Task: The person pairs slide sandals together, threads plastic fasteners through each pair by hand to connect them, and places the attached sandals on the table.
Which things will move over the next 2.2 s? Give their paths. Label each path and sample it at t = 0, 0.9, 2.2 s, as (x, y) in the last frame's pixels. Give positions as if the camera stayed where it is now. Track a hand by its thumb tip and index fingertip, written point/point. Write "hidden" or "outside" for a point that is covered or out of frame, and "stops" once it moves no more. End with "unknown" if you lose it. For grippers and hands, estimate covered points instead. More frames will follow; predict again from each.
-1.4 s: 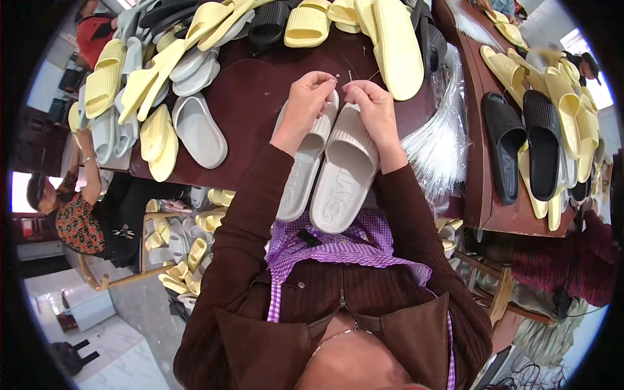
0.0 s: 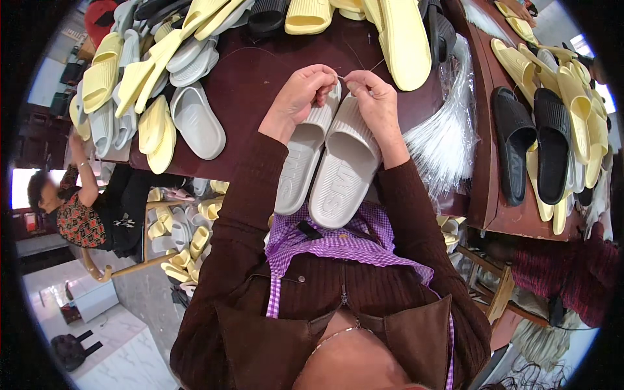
pair of light grey slide sandals: (327, 156) (330, 147) (523, 72)
left hand: (332, 77)/(335, 79) (300, 59)/(304, 54) (279, 84)/(285, 86)
right hand: (351, 85)/(346, 79) (358, 121)/(357, 107) (536, 63)/(542, 58)

